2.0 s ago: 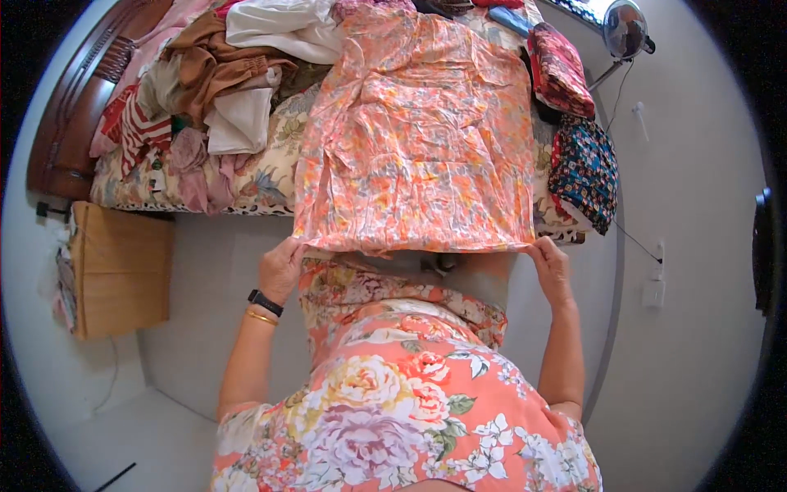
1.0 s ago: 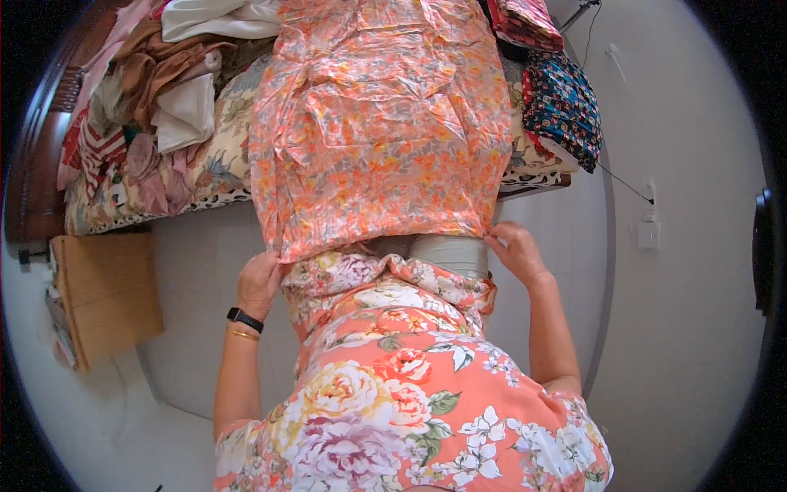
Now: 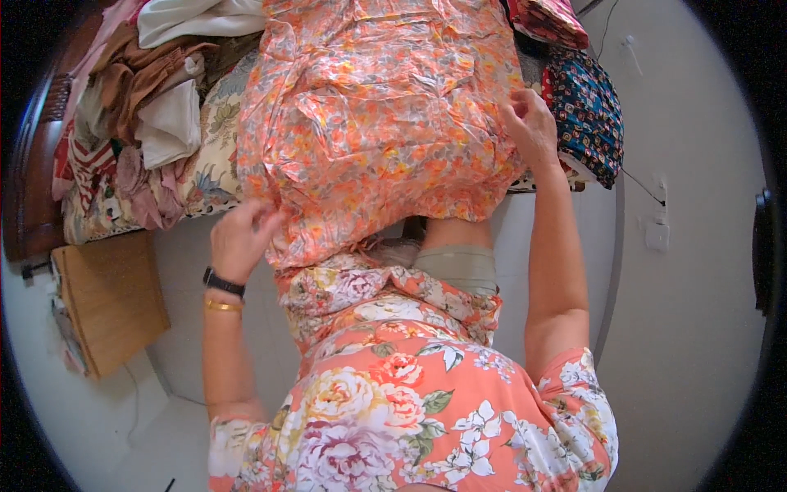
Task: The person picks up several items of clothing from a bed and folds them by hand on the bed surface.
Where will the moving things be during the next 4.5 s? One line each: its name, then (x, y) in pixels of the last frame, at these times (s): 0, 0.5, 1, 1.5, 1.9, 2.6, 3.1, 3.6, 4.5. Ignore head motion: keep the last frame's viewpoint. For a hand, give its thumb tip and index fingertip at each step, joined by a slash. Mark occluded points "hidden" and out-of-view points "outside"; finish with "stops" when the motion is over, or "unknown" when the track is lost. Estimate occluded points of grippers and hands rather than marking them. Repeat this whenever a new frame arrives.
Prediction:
orange floral garment: (384, 117) (375, 109) (387, 115) (383, 98) (390, 101) (386, 102) (395, 98) stops
left hand: (281, 217)/(267, 208) (301, 107)/(292, 107) (270, 121)/(264, 111) (450, 95)/(413, 101) (324, 88)/(331, 80) (353, 82)/(379, 77) (351, 82)/(376, 76) (343, 78)/(369, 72) (381, 83)/(394, 66)
right hand: (502, 106)/(515, 104) (493, 82)/(503, 84) (522, 87)/(527, 90) (473, 114)/(483, 108) (484, 97)/(484, 104) (502, 116)/(501, 115) (484, 106)/(477, 127) (524, 102)/(518, 104) (505, 99)/(513, 91)

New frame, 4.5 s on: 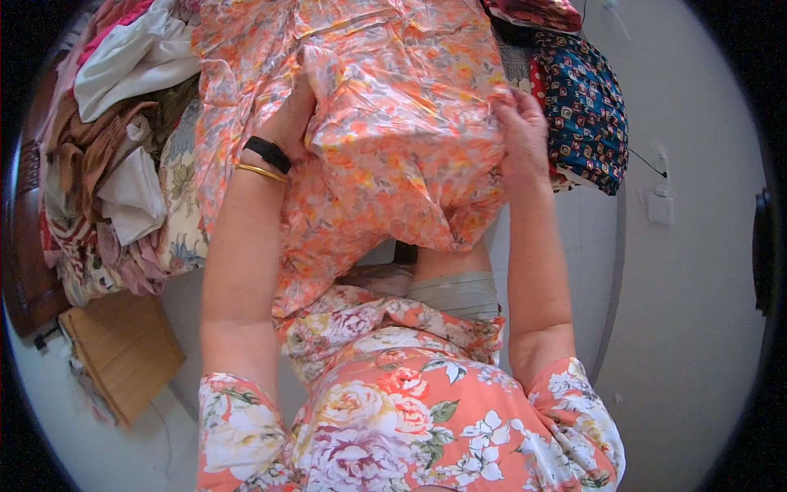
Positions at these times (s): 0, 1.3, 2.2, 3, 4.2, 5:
orange floral garment: (359, 123) (348, 113) (340, 124) (345, 132) (345, 130) (335, 136)
left hand: (340, 109)/(355, 76) (353, 102)/(341, 86) (216, 190)/(212, 193) (227, 197)/(224, 200) (239, 145)/(230, 148) (254, 157)/(243, 157)
right hand: (491, 102)/(499, 89) (427, 93)/(434, 61) (440, 83)/(452, 56) unknown

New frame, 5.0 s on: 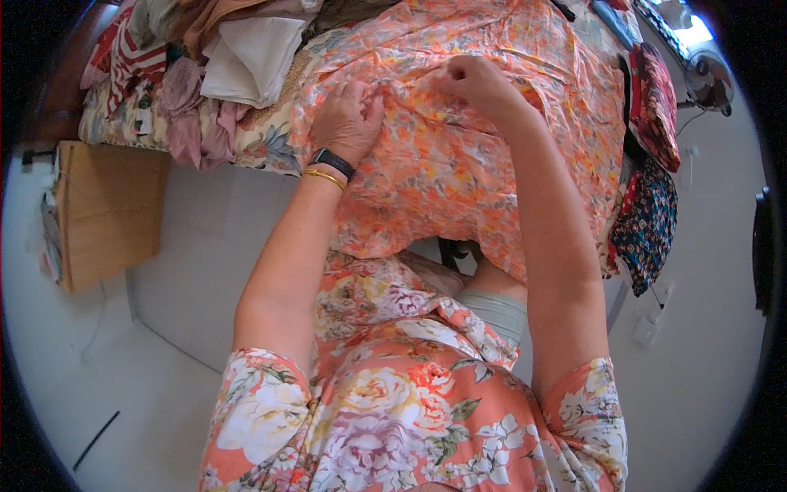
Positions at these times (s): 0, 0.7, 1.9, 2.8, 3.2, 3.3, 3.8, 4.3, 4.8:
left hand: (375, 99)/(363, 91) (339, 101)/(324, 98) (282, 130)/(289, 140) (341, 134)/(343, 138) (327, 146)/(304, 126) (329, 150)/(304, 130) (297, 164)/(276, 146) (427, 144)/(430, 101) (366, 119)/(347, 74)
right hand: (434, 83)/(452, 81) (465, 44)/(482, 46) unknown

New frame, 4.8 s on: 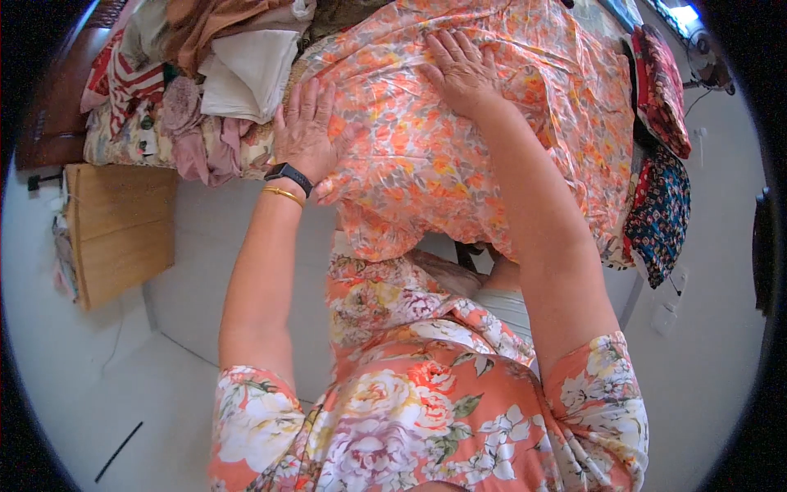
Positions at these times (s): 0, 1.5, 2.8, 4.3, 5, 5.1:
orange floral garment: (467, 129) (507, 127) (520, 154) (513, 147) (526, 153) (531, 153)
left hand: (357, 124)/(332, 81) (547, 83)/(515, 91) (537, 176)/(549, 142) (525, 177)/(525, 128) (603, 156)/(588, 152) (596, 159)/(584, 156)
right hand: (422, 65)/(432, 33) (592, 165)/(597, 169) (594, 197)/(591, 198) (570, 243)/(561, 250) (536, 267)/(539, 262) (542, 269)/(542, 264)

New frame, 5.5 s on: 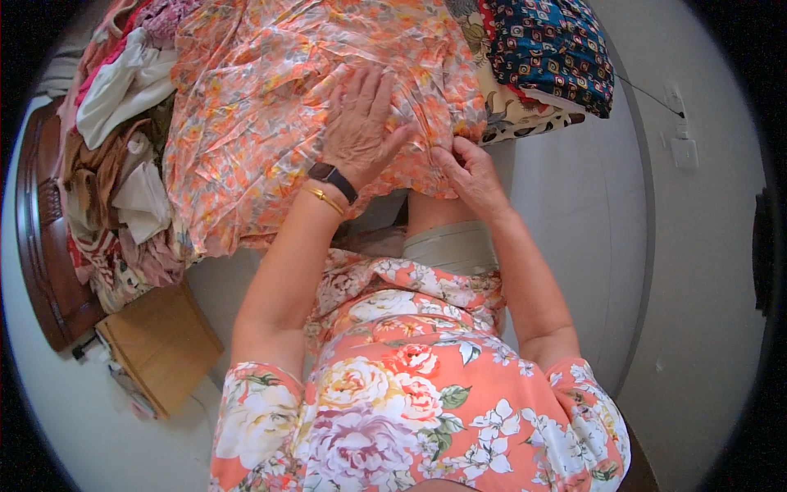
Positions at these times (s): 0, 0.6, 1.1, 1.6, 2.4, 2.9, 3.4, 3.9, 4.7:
orange floral garment: (326, 101) (321, 98) (318, 100) (309, 101) (310, 124) (324, 113) (314, 108) (308, 130) (293, 252)
left hand: (411, 124)/(387, 72) (344, 175)/(307, 132) (254, 225)/(257, 220) (223, 235)/(230, 227) (216, 260)/(221, 251) (287, 237)/(275, 242) (336, 218)/(300, 212) (261, 324)/(265, 309) (380, 434)/(359, 405)
right hand: (442, 148)/(440, 155) (475, 137)/(469, 144) (451, 134)/(445, 133) (487, 93)/(465, 85) (512, 133)/(494, 123) (487, 147)/(469, 134) (497, 154)/(467, 145) (527, 167)/(497, 145) (239, 480)/(161, 435)

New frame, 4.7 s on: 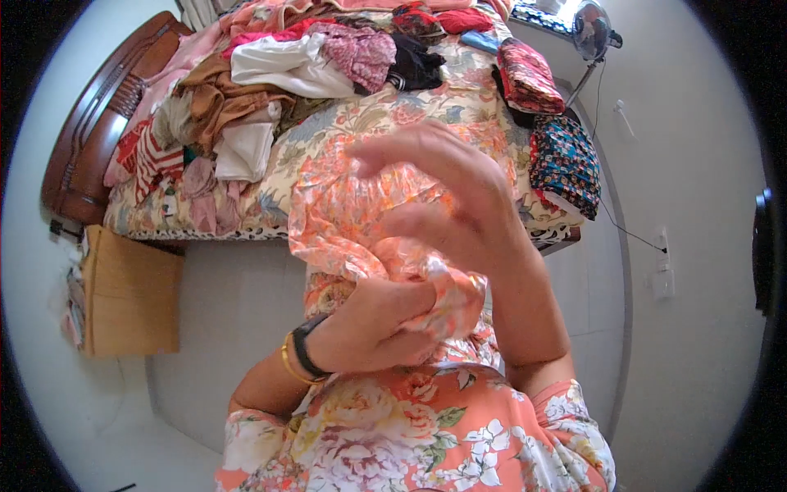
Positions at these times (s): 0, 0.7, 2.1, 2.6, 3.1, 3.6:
orange floral garment: (381, 234) (263, 249) (501, 14) (449, 25) (449, 25) hidden
pink floral garment: (359, 55) (359, 55) (359, 55) (357, 49) (383, 81) (432, 204)
left hand: (446, 339)/(438, 304) (116, 245)/(127, 219) (364, 169)/(354, 152) (361, 174)/(354, 155) (360, 173)/(353, 157) (381, 160)/(371, 152)
right hand: (397, 224)/(357, 157) (421, 316)/(409, 288) outside (351, 63)/(367, 60) (430, 79)/(417, 75) (481, 191)/(488, 183)

